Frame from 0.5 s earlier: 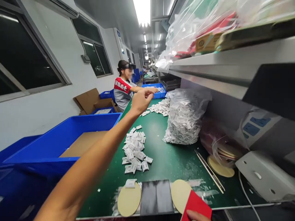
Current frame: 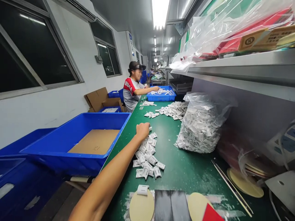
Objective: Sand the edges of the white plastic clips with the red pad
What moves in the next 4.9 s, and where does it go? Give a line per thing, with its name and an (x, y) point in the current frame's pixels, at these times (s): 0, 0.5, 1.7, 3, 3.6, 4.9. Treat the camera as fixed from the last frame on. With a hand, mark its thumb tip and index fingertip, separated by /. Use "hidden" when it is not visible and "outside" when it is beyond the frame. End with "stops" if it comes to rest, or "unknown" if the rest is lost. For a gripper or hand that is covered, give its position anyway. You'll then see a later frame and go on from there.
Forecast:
red sanding pad: hidden (191, 166) (166, 141) (172, 136) (173, 137) (163, 153)
white plastic clip: (150, 128) (151, 134) (157, 150) (156, 148) (154, 145) (153, 149)
left hand: (153, 127)/(152, 124) (153, 136)/(150, 132) (156, 152)/(147, 138) (153, 153)/(150, 146) (154, 150)/(149, 143) (154, 154)/(145, 136)

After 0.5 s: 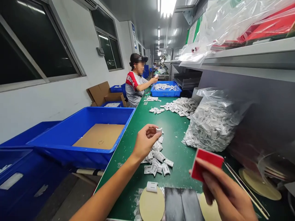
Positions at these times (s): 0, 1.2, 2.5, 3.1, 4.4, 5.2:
red sanding pad: (207, 166) (176, 139) (182, 134) (183, 135) (175, 152) (178, 139)
white plastic clip: (159, 131) (166, 148) (165, 146) (163, 143) (163, 147) (162, 148)
left hand: (161, 134)/(158, 129) (165, 149)/(155, 135) (162, 150)/(159, 144) (163, 147)/(158, 140) (163, 152)/(153, 133) (163, 151)/(159, 140)
right hand: (201, 167)/(192, 154) (178, 138)/(172, 135) (181, 138)/(174, 131) (182, 135)/(176, 131) (172, 152)/(164, 149) (178, 142)/(171, 135)

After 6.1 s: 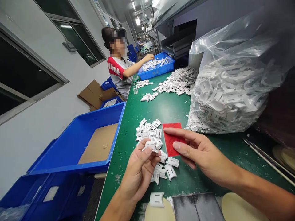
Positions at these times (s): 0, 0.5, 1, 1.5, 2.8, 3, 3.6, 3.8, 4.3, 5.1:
red sanding pad: (174, 139) (173, 141) (178, 143) (171, 152) (181, 133) (179, 132) (179, 139) (174, 146) (177, 141) (175, 178)
white plastic clip: (151, 147) (156, 150) (157, 154) hidden (159, 158) (161, 155) (173, 169) (172, 171) (159, 155) (155, 151)
left hand: (152, 145)/(149, 140) (158, 151)/(155, 144) (151, 158)/(152, 157) (158, 162)/(158, 158) (159, 160)/(158, 163) (163, 159)/(159, 153) (168, 167)/(166, 164) (170, 172)/(167, 169) (156, 161)/(159, 159) (160, 160)/(159, 160)
right hand: (173, 143)/(163, 131) (173, 145)/(164, 134) (174, 145)/(167, 135) (173, 144)/(165, 137) (175, 140)/(171, 129) (178, 132)/(173, 123) (174, 138)/(170, 134) (173, 139)/(169, 136) (176, 145)/(164, 133) (175, 178)/(158, 167)

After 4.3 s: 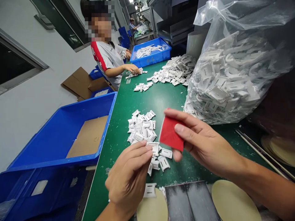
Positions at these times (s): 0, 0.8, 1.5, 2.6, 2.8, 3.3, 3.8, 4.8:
red sanding pad: (172, 133) (170, 172) (173, 132) (173, 129) (174, 127) (170, 131) (179, 120) (180, 117)
white plastic clip: (153, 148) (149, 143) (145, 140) hidden hidden hidden hidden hidden
white plastic clip: hidden hidden hidden hidden (134, 111) (159, 146) (162, 147) (156, 147)
left hand: (149, 154)/(152, 153) (153, 152)/(152, 153) (148, 142)/(147, 139) unknown
right hand: (172, 137)/(158, 125) (170, 173)/(151, 161) (169, 130)/(162, 128) (171, 126)/(167, 123) (172, 123)/(166, 120) (171, 131)/(162, 127) (173, 122)/(168, 120) (178, 115)/(170, 115)

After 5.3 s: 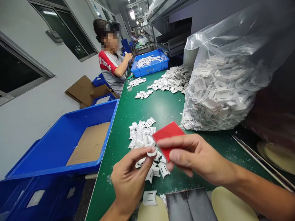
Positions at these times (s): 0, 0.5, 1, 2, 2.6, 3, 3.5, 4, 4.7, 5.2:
red sanding pad: (170, 139) (175, 128) (178, 124) (178, 190) (165, 138) (175, 127) (171, 134) (173, 139) (174, 132) (170, 147)
white plastic clip: (152, 152) (157, 153) (155, 158) (152, 151) (150, 157) (147, 149) (149, 149) (153, 153) (151, 159) hidden
left hand: (151, 157)/(149, 149) (157, 154)/(155, 141) (153, 152)/(156, 145) (149, 158)/(149, 150) (153, 162)/(140, 153) (151, 151)/(146, 142) (148, 148)/(148, 144) (155, 155)/(150, 146) (150, 167)/(150, 165) unknown
right hand: (167, 145)/(156, 137) (170, 128)/(162, 124) (168, 135)/(160, 127) (181, 190)/(162, 195) (163, 147)/(153, 142) (170, 129)/(163, 125) (165, 143)/(158, 133) (163, 158)/(156, 145) (166, 140)/(160, 135) (163, 150)/(158, 144)

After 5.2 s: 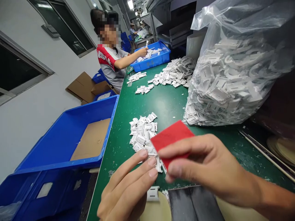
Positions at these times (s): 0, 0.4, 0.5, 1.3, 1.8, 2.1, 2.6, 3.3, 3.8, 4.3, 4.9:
red sanding pad: (173, 143) (175, 129) (174, 139) (178, 125) (173, 130) (175, 129) (179, 127) (175, 129) outside (164, 157) (170, 133)
white plastic clip: hidden hidden hidden (154, 149) (159, 150) (161, 159) (160, 154) (154, 152) (149, 155) (150, 143) hidden
right hand: (166, 146)/(160, 140) (167, 150)/(160, 144) (166, 160)/(157, 155) (169, 141)/(160, 132) (168, 137)/(159, 134) (169, 137)/(160, 134) (172, 135)/(160, 130) (169, 129)/(158, 129) outside (169, 185)/(151, 160) (174, 127)/(173, 138)

